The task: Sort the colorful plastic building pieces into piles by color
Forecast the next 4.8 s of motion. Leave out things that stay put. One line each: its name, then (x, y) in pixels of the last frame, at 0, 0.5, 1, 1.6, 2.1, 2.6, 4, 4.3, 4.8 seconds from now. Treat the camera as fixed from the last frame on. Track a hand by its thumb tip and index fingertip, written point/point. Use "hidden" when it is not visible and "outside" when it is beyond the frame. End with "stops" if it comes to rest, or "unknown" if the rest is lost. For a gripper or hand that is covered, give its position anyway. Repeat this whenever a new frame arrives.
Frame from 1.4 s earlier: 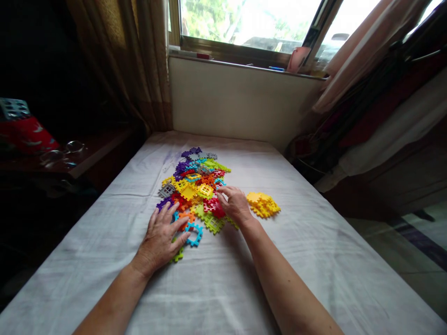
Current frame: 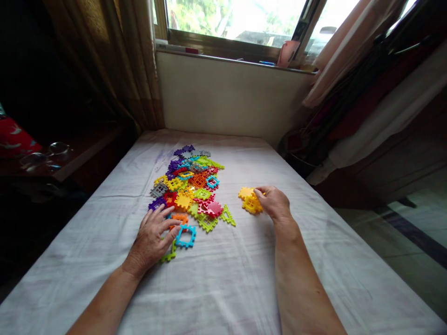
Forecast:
yellow solid tile: (184, 200) (182, 200) (194, 216) (210, 204) (266, 206) (264, 208) (266, 211) stops
yellow window tile: hidden hidden hidden hidden hidden (186, 196) (188, 215) (201, 218) (260, 195)
left hand: (178, 228)/(180, 224) (177, 225)/(178, 224) (178, 226)/(178, 223) (177, 227)/(178, 223) (176, 227)/(177, 222) (183, 219)/(185, 209) (180, 216)/(179, 211) (192, 220)/(193, 212) (206, 245)/(209, 220)
right hand: (255, 191)/(253, 192) (182, 209)/(184, 204) (223, 200)/(219, 201) (216, 206)/(212, 199) (272, 201)/(265, 199) (272, 199)/(270, 200) (210, 219)/(207, 213) (209, 215)/(202, 210) (271, 194)/(269, 189)

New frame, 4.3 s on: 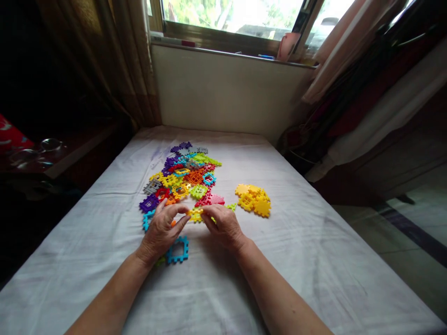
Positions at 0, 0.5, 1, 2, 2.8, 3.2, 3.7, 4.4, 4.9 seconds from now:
yellow window tile: (196, 215) (257, 192) (256, 193) hidden hidden hidden hidden hidden hidden
yellow cutout tile: (181, 191) (181, 191) (181, 191) (261, 193) (255, 194) hidden hidden hidden hidden
yellow toothed tile: (171, 181) (171, 181) (171, 181) (171, 181) (162, 179) (167, 194) (204, 178) (262, 207) (261, 208)
left hand: (187, 217)/(188, 209) (201, 242)/(205, 217) (145, 198)/(147, 194) (130, 196)/(135, 195) (135, 196)/(140, 195) (138, 196)/(142, 196) stops
right hand: (204, 212)/(198, 207) (268, 190)/(267, 185) (221, 197)/(217, 194) (265, 189)/(264, 186) (166, 187)/(163, 177) (163, 201)/(169, 190) (208, 180)/(205, 178) (263, 187)/(262, 188) (186, 183)/(183, 174)

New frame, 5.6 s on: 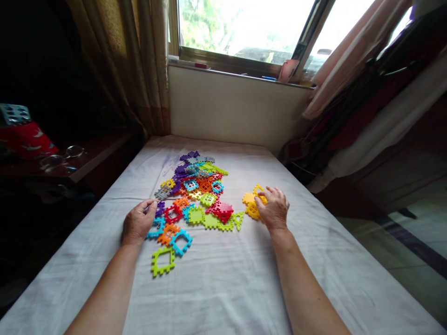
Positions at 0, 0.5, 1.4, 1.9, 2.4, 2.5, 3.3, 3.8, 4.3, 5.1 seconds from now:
yellow window tile: (195, 195) (195, 195) (221, 192) (261, 200) (261, 199) (261, 199) (261, 199) hidden hidden hidden
yellow square frame piece: (168, 184) (168, 184) (168, 184) (168, 184) (168, 184) (168, 184) (217, 186) hidden hidden hidden
pile of yellow pieces: (254, 207) (254, 207) (254, 207) (254, 207) (254, 207) (254, 207) (254, 207) (258, 202) (259, 180) (269, 172)
right hand: (256, 197)/(255, 196) (221, 197)/(219, 197) (224, 200)/(223, 198) (262, 200)/(261, 198) (183, 190)/(179, 187) (176, 187)/(170, 181) (216, 190)/(219, 181) (246, 208)/(250, 195) (250, 183)/(254, 177) (240, 164)/(243, 157)

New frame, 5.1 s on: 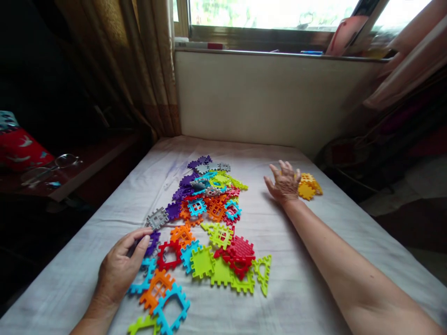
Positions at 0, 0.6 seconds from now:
left hand: (145, 238)/(148, 233) (152, 242)/(154, 226)
right hand: (264, 175)/(268, 166) (193, 174)/(196, 168)

